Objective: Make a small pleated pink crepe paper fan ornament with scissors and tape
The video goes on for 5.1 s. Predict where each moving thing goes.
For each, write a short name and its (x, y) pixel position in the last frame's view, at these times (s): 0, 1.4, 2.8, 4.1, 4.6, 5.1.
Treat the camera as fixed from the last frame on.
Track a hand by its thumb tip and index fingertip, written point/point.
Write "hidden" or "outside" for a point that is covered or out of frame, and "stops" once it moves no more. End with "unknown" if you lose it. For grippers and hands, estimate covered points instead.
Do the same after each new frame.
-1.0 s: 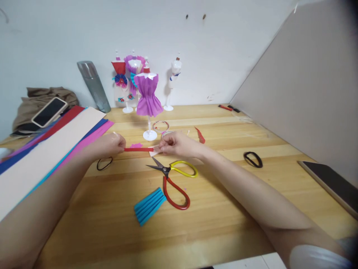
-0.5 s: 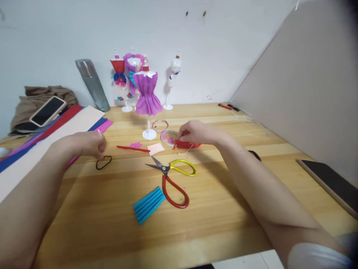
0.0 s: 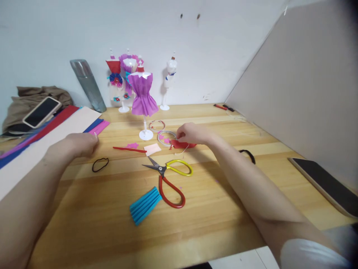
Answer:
wide tapered red paper strip: (183, 144) (166, 149) (163, 137) (189, 130) (187, 141) (187, 135)
left hand: (91, 152)/(90, 153) (160, 153)/(155, 148) (139, 135)/(139, 140) unknown
right hand: (180, 141)/(178, 142) (168, 148)/(168, 150) (167, 139)/(167, 136) (192, 132)/(186, 128) (193, 143)/(191, 145) (187, 138)/(183, 137)

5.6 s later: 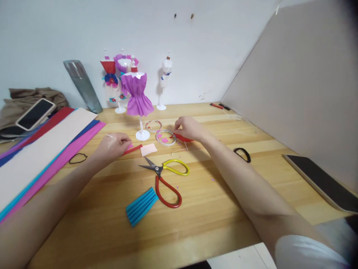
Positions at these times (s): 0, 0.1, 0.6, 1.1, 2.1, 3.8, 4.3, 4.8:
narrow red paper strip: (130, 150) (134, 149) (133, 149) (135, 148) (101, 158) stops
pale pink crepe paper piece: (149, 149) (149, 149) (149, 149) (146, 151) (143, 148) (146, 149) (151, 156) (144, 144)
left hand: (132, 143)/(131, 148) (136, 145)/(135, 148) (130, 151)/(128, 154) (133, 148)/(133, 152) (145, 152)/(147, 145) (140, 145)/(140, 149) (147, 155)/(145, 160) (138, 143)/(137, 149)
right hand: (175, 132)/(174, 133) (170, 136)/(168, 137) (156, 145)/(155, 147) (149, 153)/(146, 148) (146, 148)/(147, 148) (148, 142)/(153, 148) (145, 148)/(151, 152) (141, 149)/(152, 154)

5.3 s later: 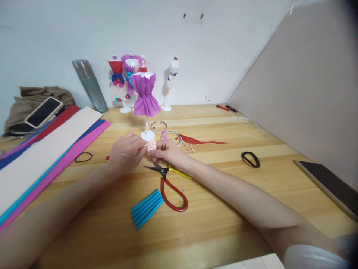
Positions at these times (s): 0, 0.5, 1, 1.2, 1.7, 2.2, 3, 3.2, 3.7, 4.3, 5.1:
pale pink crepe paper piece: (150, 146) (153, 150) (150, 148) (145, 145) (149, 154) stops
blue pleated paper: (147, 208) (147, 208) (147, 208) (147, 208) (147, 208) (147, 208) (147, 208) (145, 210) (146, 150) (150, 147) (145, 149)
right hand: (147, 153)/(154, 157) (152, 143)/(157, 149) (158, 137)/(161, 142) (158, 137)/(159, 139) (150, 155)/(152, 155) (157, 150)/(156, 153) (149, 200)/(141, 190) (152, 214)/(147, 202) (154, 152)/(156, 154) (154, 149)/(153, 147) (156, 149)/(156, 150)

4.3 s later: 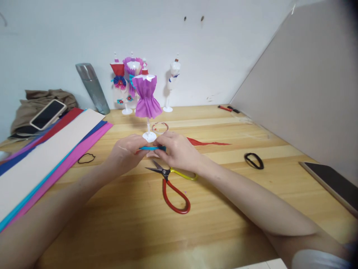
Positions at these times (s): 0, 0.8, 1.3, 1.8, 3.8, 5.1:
blue pleated paper: (152, 148) (147, 151) (149, 154) (151, 158) (119, 152) (119, 152)

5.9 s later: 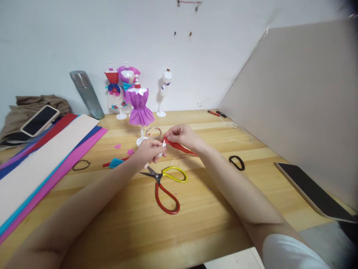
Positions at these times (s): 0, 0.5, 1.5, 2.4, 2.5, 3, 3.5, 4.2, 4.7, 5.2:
wide tapered red paper strip: (186, 149) (191, 146) (206, 148) stops
thin white tape roll: (161, 145) (165, 141) (167, 138) (163, 140) (162, 140) (165, 139) (164, 140) (160, 133) (160, 135) (161, 136)
left hand: (167, 148)/(165, 155) (165, 150)/(163, 153) (164, 142)/(166, 142) (162, 141)/(163, 139) (163, 141)/(163, 140) (166, 139)/(163, 139) (163, 141)/(165, 139) (161, 137)/(161, 139) (162, 142)/(162, 145) (163, 140)/(164, 143)
right hand: (168, 140)/(164, 139) (172, 133)/(171, 134) (174, 134)/(169, 134) (161, 139)/(161, 142) (162, 138)/(163, 143) (170, 130)/(172, 134) (168, 133)/(165, 136) (167, 132)/(165, 135) (164, 139)/(163, 143) (170, 136)/(169, 137)

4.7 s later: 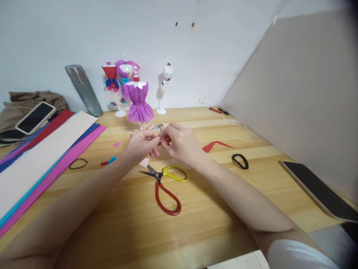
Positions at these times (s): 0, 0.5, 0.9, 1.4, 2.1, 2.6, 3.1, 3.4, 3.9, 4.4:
thin white tape roll: (160, 132) (161, 133) (158, 133) (158, 136) (159, 135) (158, 138) (162, 138) (161, 138) (158, 139) (163, 139)
left hand: (162, 139)/(162, 143) (162, 138)/(163, 141) (161, 136)/(161, 144) (158, 143)/(160, 147) (160, 140)/(161, 145) (158, 147)/(161, 150) (159, 143)/(161, 148) (159, 142)/(160, 148) (156, 150)/(159, 153) (158, 143)/(161, 149)
right hand: (164, 137)/(163, 141) (170, 133)/(170, 135) (166, 135)/(163, 137) (164, 139)/(163, 141) (166, 137)/(165, 139) (164, 142)/(162, 143) (176, 131)/(180, 139) (168, 138)/(166, 140) (164, 144)/(162, 145) (179, 134)/(182, 137)

